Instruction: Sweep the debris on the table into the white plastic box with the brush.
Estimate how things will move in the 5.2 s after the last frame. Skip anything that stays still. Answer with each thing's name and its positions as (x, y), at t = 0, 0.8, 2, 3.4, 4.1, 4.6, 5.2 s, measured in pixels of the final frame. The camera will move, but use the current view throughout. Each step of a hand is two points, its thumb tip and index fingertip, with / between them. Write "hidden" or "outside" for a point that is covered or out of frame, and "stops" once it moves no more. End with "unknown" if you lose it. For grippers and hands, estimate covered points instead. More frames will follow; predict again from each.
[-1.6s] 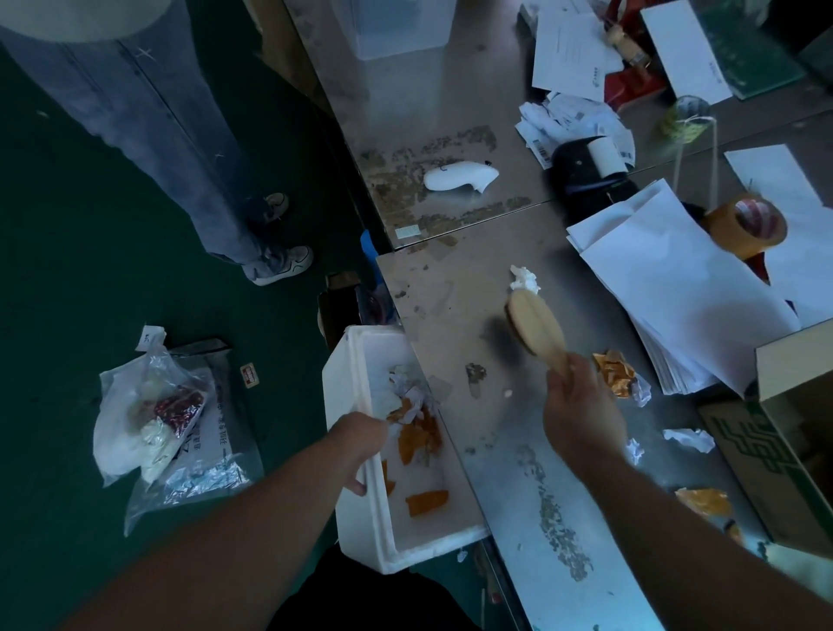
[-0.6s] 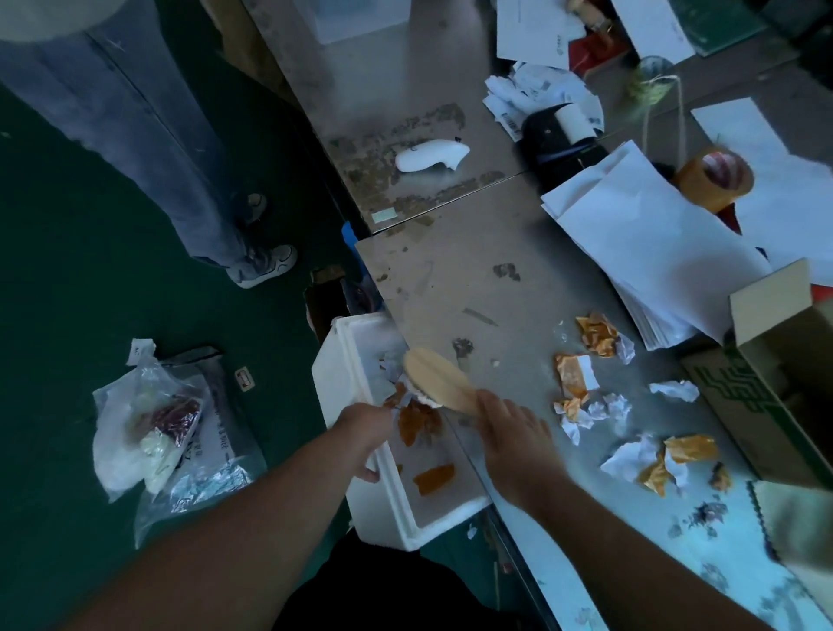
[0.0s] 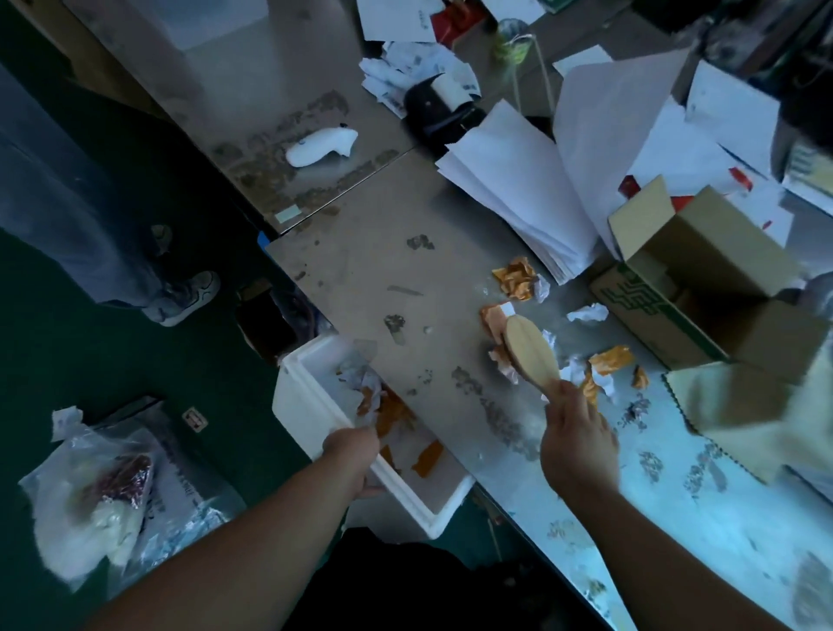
white plastic box: (372, 432) (379, 444) (391, 470) (434, 505) (436, 501) (431, 495) (420, 493)
wooden brush: (535, 358) (508, 432) (540, 421) (576, 415) (615, 413) (549, 420) (503, 424)
orange paper strip: (610, 359) (610, 359) (610, 359) (610, 359) (595, 356) (476, 396) (384, 436)
orange paper scrap: (493, 321) (449, 364) hidden hidden hidden hidden hidden
orange and white paper scrap: (504, 362) (453, 411) hidden hidden hidden hidden hidden
orange and white paper scrap: (594, 386) (594, 386) (594, 386) (594, 386) (568, 385) (479, 443) hidden
left hand: (378, 433)/(375, 449) (391, 448)/(381, 458) (401, 482)/(390, 495) (438, 513)/(434, 529) (437, 508)/(435, 524) (435, 495)/(425, 513) (414, 487)/(409, 501)
right hand: (556, 413)/(556, 390) (526, 489)/(533, 463) (558, 480)/(563, 453) (603, 463)/(598, 450) (630, 467)/(635, 446) (581, 469)/(581, 445) (535, 470)/(536, 444)

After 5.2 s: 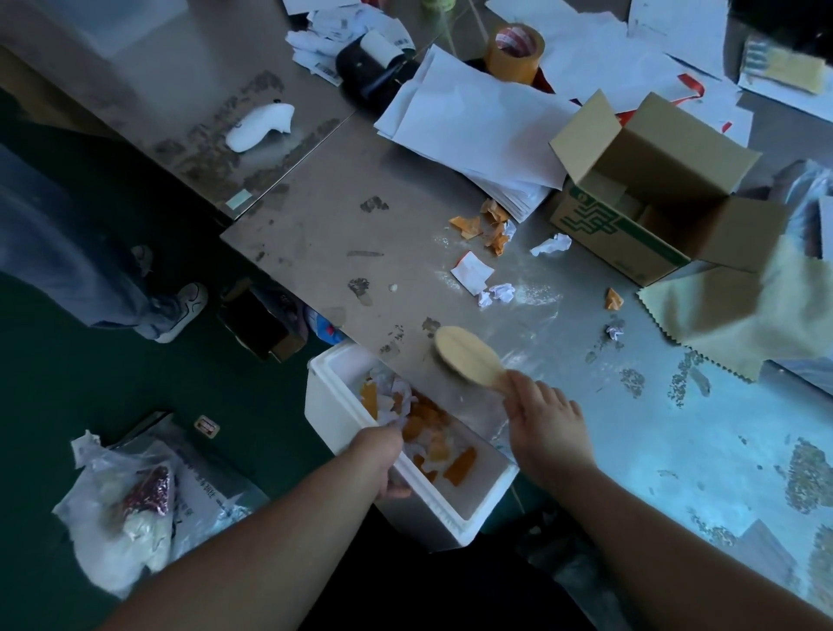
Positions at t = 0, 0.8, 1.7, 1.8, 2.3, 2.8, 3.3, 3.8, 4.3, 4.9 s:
white plastic box: (409, 442) (395, 429) (389, 422) (389, 424) (385, 421) (388, 418) (387, 411) stops
wooden brush: (476, 362) (536, 280) (476, 279) (463, 297) (442, 372) (494, 225) (453, 294) (494, 219) (501, 236) (450, 353)
white paper square: (471, 272) (471, 272) (448, 292) (438, 311) (408, 399) (405, 399) (402, 392) hidden hidden (404, 394)
orange paper strip: (370, 397) (358, 380) (353, 370) (353, 370) (351, 371) (355, 366) stops
crumpled white paper scrap: (498, 294) (498, 294) (433, 378) (433, 378) hidden hidden hidden hidden hidden hidden
orange paper scrap: (465, 226) (465, 226) (465, 226) (465, 226) (465, 226) (461, 227) (415, 301) (426, 297) (426, 297) (396, 320)
crumpled orange paper scrap: (495, 211) (495, 211) (495, 211) (495, 211) (495, 211) (495, 211) (495, 211) (480, 231) (447, 267) (404, 303)
left hand: (402, 437)/(399, 451) (387, 420)/(386, 433) (380, 411)/(377, 419) (380, 410)/(376, 419) (381, 408)/(376, 417) (376, 411)/(376, 419) (373, 404)/(373, 413) stops
right hand: (511, 399)/(511, 375) (554, 325)/(554, 314) (506, 315)/(505, 295) (497, 329)/(494, 308) (475, 406)/(475, 382) (519, 265)/(523, 254) (492, 314)/(488, 297) (517, 247)/(522, 249) (526, 263)/(528, 266) (481, 388)/(484, 370)

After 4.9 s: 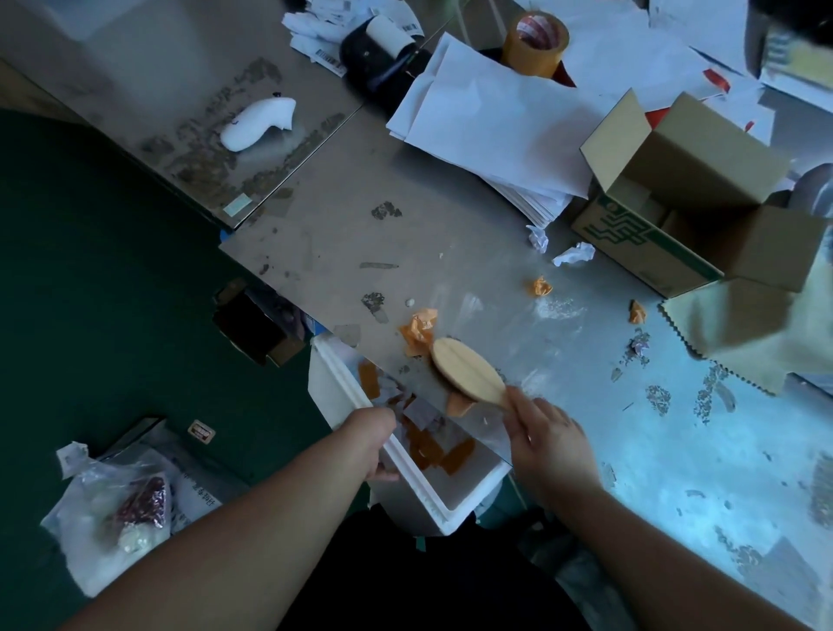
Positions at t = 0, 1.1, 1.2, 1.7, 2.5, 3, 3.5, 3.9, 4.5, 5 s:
white plastic box: (406, 435) (388, 443) (386, 443) (399, 452) (452, 470) (451, 468) (455, 469) (461, 472) (462, 473) (454, 481)
wooden brush: (474, 375) (425, 436) (435, 427) (446, 416) (677, 360) (612, 380) (530, 451) (563, 413) (598, 365) (503, 461)
white paper square: (420, 412) hidden hidden (419, 435) hidden hidden hidden hidden hidden hidden
orange paper strip: (370, 380) (353, 395) (352, 395) (363, 407) (422, 424) (425, 423) (425, 421) (429, 425) (426, 428) (419, 432)
small orange paper wad: (636, 312) (636, 312) (636, 312) (636, 312) (645, 314) (620, 341) (620, 341) (620, 341) (566, 372) hidden
left hand: (395, 426)/(388, 433) (393, 434)/(389, 445) (390, 434)/(385, 445) (404, 452)/(402, 465) (458, 478)/(449, 488) (452, 478)/(447, 484) (459, 479)/(453, 477) (461, 476)/(463, 484) (461, 476)/(459, 489) (456, 480)/(453, 492)
right hand: (510, 415)/(509, 392) (468, 472)/(466, 443) (474, 465)/(474, 439) (486, 449)/(483, 423) (695, 408)/(695, 413) (648, 425)/(643, 402) (579, 488)/(565, 461) (607, 455)/(600, 428) (632, 403)/(622, 388) (550, 501)/(538, 468)

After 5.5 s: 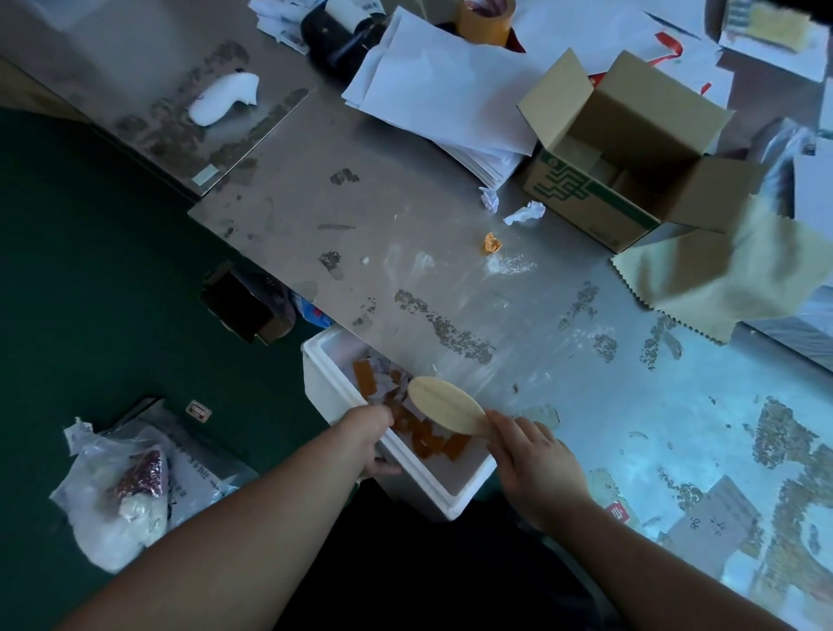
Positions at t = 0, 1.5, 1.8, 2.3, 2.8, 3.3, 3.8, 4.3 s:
wooden brush: (456, 409) (440, 388) (467, 314) (455, 332) (524, 193) (478, 251) (549, 249) (540, 216)
twisted white paper scrap: (525, 213) (423, 352) (423, 337) hidden hidden hidden hidden hidden
small white paper wad: (488, 199) (488, 199) (488, 199) (488, 199) (488, 201) (463, 271) (470, 270) (421, 311)
small orange paper wad: (491, 243) (425, 430) hidden hidden hidden hidden hidden hidden
right hand: (491, 444)/(489, 412) (490, 400)/(479, 379) (507, 345)/(504, 327) (499, 355)/(492, 344) (557, 220)/(559, 212) (518, 261)/(518, 257) (579, 279)/(578, 274) (570, 250)/(573, 240)

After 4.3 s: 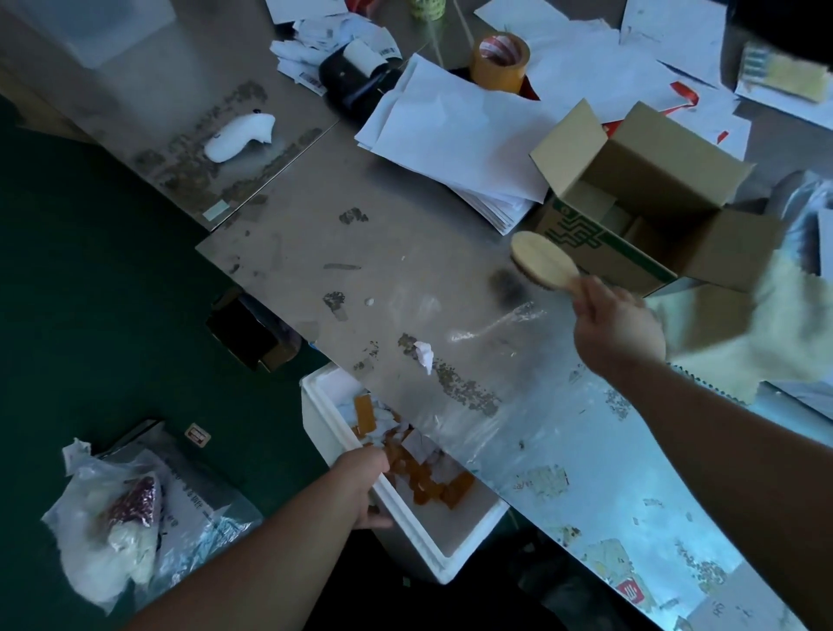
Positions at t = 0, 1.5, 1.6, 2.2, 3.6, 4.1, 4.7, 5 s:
white plastic box: (401, 471) (383, 456) (378, 456) (363, 455) (346, 512) (334, 525) (334, 534) (369, 512)
wooden brush: (551, 265) (405, 370) (395, 395) (425, 405) (395, 552) (387, 560) (459, 600) (662, 596)
white paper square: (419, 446) (397, 433) (395, 433) (383, 434) (358, 507) (351, 522) (363, 541) (410, 509)
orange paper strip: (364, 412) hidden (341, 397) (333, 400) (301, 488) (296, 513) (295, 522) (342, 498)
left hand: (392, 470)/(389, 479) (363, 458)/(357, 465) (359, 455)/(355, 464) (349, 453)/(350, 460) (324, 555)/(327, 563) (322, 575)/(321, 579) (337, 587)/(328, 591) (366, 556)/(361, 567)
right hand: (582, 302)/(584, 291) (446, 394)/(446, 377) (438, 419)/(437, 398) (455, 452)/(463, 429) (423, 587)/(429, 577) (406, 604)/(417, 603) outside (626, 618)/(651, 625)

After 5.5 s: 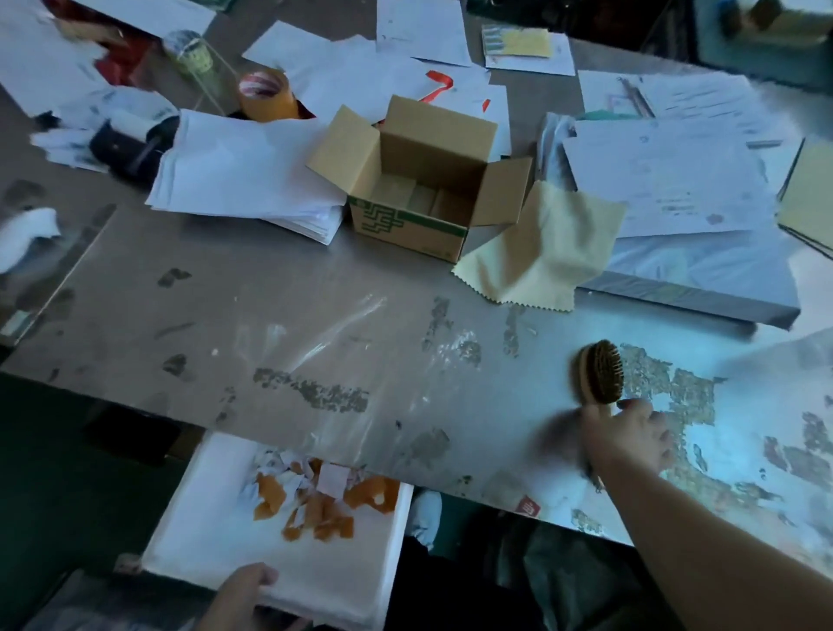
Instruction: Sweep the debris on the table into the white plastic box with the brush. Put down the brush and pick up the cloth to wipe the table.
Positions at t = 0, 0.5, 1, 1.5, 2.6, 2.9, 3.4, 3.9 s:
white plastic box: (284, 533) (287, 529) (289, 525) (288, 525) (287, 526) (279, 527) (280, 523) (260, 517)
pale yellow cloth: (544, 247) (557, 242) (534, 268) (493, 308) (442, 389) (398, 434) (329, 463) (467, 406)
white paper square: (333, 480) (330, 477) (326, 475) (322, 480) (314, 486) (311, 488) (310, 490) (290, 475)
orange paper strip: (269, 493) (268, 482) (263, 487) (257, 493) (247, 499) (244, 502) (242, 504) (223, 490)
left hand: (276, 589)/(268, 572) (280, 583)/(273, 580) (281, 577)/(281, 575) (279, 577)/(284, 574) (282, 582)/(287, 583) (282, 583)/(287, 587) (283, 576)/(291, 583) (256, 572)/(264, 573)
right hand: (599, 413)/(623, 414) (525, 297)/(524, 278) (528, 240)/(552, 248) (439, 303)/(461, 296) (405, 397)/(427, 367) (359, 443)/(382, 410) (333, 474)/(317, 481) (462, 405)/(437, 433)

